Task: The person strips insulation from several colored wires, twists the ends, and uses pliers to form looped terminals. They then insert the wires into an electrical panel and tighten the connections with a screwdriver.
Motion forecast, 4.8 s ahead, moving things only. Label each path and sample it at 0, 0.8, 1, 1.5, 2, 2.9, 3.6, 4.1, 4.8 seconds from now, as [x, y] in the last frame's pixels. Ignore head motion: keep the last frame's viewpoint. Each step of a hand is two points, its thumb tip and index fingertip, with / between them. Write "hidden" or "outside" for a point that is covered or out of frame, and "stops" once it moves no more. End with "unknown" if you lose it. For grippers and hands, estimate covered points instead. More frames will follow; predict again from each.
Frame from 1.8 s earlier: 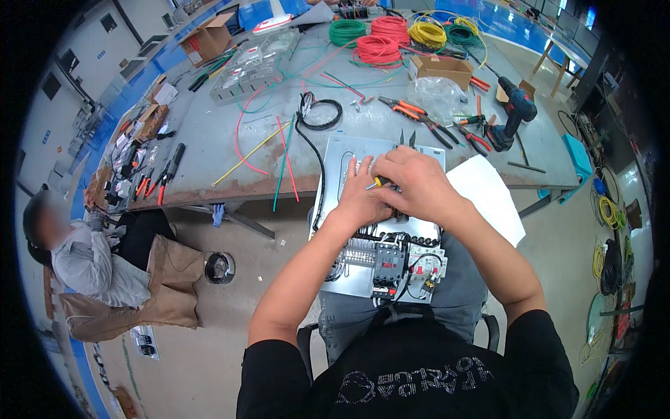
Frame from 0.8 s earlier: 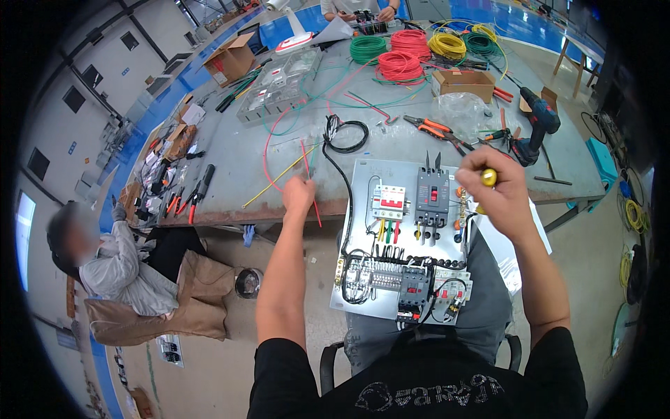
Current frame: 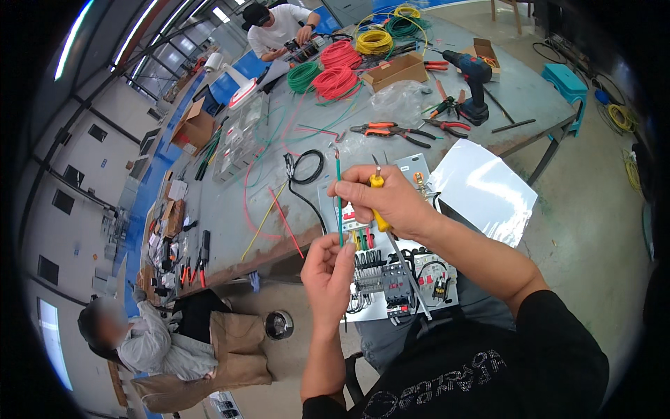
short green wire with looped end: [339, 204] [353, 225] [354, 227] [359, 229] [366, 234] [263, 240] [275, 259] [284, 262] [289, 264]
yellow-handled screwdriver: [384, 226] [403, 239] [407, 241] [412, 246] [419, 262] [423, 273] [436, 271] [438, 279] [445, 246]
left hand: [346, 247]/[347, 242] [350, 252]/[346, 229] [351, 251]/[346, 229] [356, 248]/[348, 218] [355, 252]/[356, 231] [343, 261]/[343, 250] [341, 270]/[352, 254] [355, 272]/[357, 260] [363, 232]/[365, 223]
right hand: [339, 185]/[333, 193] [357, 188]/[333, 200] [364, 180]/[334, 201] [371, 185]/[340, 206] [369, 209]/[351, 237] [368, 244]/[368, 264] [375, 253]/[387, 259] [380, 260]/[393, 261] [395, 211]/[405, 225]

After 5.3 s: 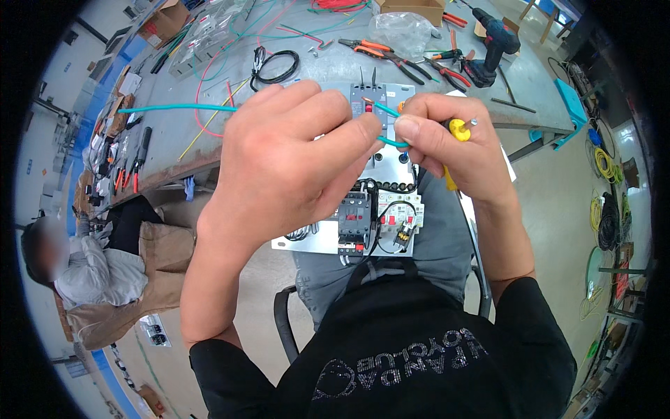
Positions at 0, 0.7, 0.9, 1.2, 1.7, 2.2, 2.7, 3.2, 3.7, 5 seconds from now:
short green wire with looped end: [228, 108] [229, 130] [226, 143] [358, 139] [382, 126] [417, 143] [419, 155] [371, 121] [337, 100] [405, 95]
yellow-handled screwdriver: [451, 184] [442, 193] [441, 194] [426, 210] [443, 210] [484, 205] [464, 210] [461, 190] [417, 168] [448, 139]
left hand: [354, 146]/[363, 128] [345, 158]/[355, 137] [341, 155]/[352, 137] [339, 150]/[347, 124] [372, 130]/[374, 113] [400, 145]/[409, 128] [402, 158]/[415, 140] [365, 102]/[374, 79] [327, 90]/[340, 71] [314, 45]/[314, 46]
right hand: [397, 122]/[403, 148] [387, 135]/[395, 159] [386, 132]/[391, 155] [385, 131]/[382, 151] [404, 138]/[410, 149] [455, 122]/[432, 172] [436, 131]/[423, 172] [389, 153]/[384, 135] [355, 132]/[358, 115] [400, 114]/[406, 105]

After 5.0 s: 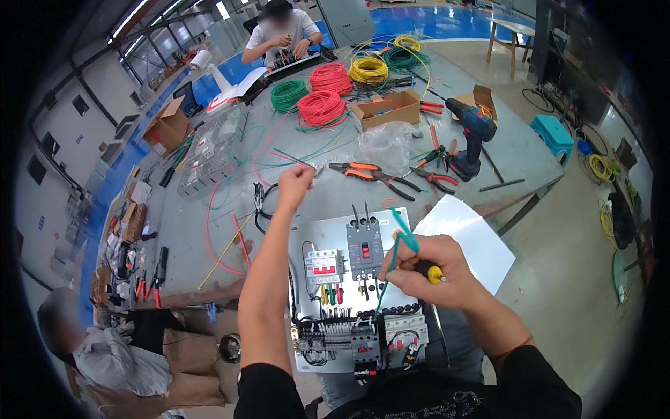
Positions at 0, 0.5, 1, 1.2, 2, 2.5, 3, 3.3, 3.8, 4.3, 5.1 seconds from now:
short green wire with looped end: [394, 260] [327, 307] [326, 319] [336, 296] [359, 287] [364, 288] [364, 286] [364, 286] hidden hidden hidden
yellow-handled screwdriver: [433, 293] [394, 341] [401, 350] [398, 327] [402, 303] [407, 304] [407, 305] [405, 302] [442, 284] [438, 259] [388, 271]
small metal terminal screw: [313, 173] [291, 279] [303, 296] [307, 267] [352, 255] [355, 256] [353, 253] [355, 258] [368, 274] [369, 280] [368, 274]
left hand: [312, 173]/[312, 173] [271, 301]/[292, 278] [299, 346]/[312, 309] [333, 328]/[337, 283] [359, 282]/[365, 261] [366, 285]/[369, 260] [361, 282]/[367, 257] [363, 278]/[369, 259] [371, 284]/[371, 272] [372, 283]/[361, 274] [374, 282]/[362, 281]
right hand: [391, 280]/[395, 270] [357, 327]/[356, 319] [358, 333]/[356, 325] [355, 316]/[355, 304] [370, 290]/[370, 279] [373, 291]/[373, 280] [372, 291]/[373, 280] [373, 289]/[373, 279] [413, 268]/[425, 257] [437, 233]/[433, 233] [377, 265]/[377, 248]

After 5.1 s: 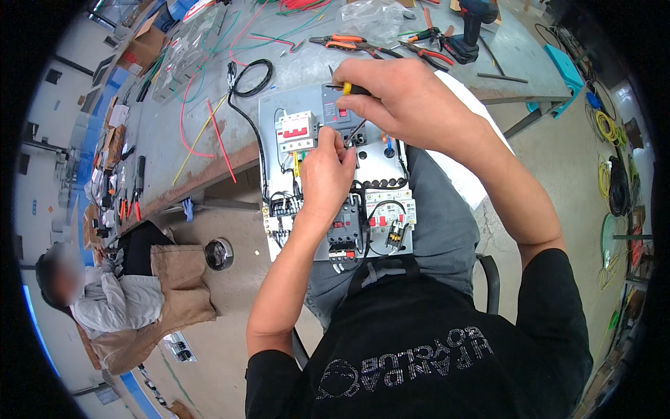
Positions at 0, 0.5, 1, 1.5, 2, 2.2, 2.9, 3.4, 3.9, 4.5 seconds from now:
yellow-handled screwdriver: [361, 113] [319, 115] hidden hidden hidden hidden [325, 103] [320, 104] [312, 100] [328, 111]
left hand: [351, 151]/[337, 147] [344, 156]/[342, 147] [337, 154]/[331, 153] [339, 144]/[332, 153] [342, 146]/[335, 144] [345, 159]/[341, 155] [353, 168]/[348, 159] [358, 170]/[348, 158] [365, 169]/[347, 154] [374, 173]/[356, 162]
right hand: [347, 103]/[348, 86] [330, 121]/[335, 106] [320, 114]/[316, 102] [341, 114]/[338, 100] [337, 119]/[331, 106] [339, 119]/[333, 104] [328, 106]/[326, 93] [325, 108]/[317, 94] [317, 105]/[308, 91] [332, 120]/[328, 104]

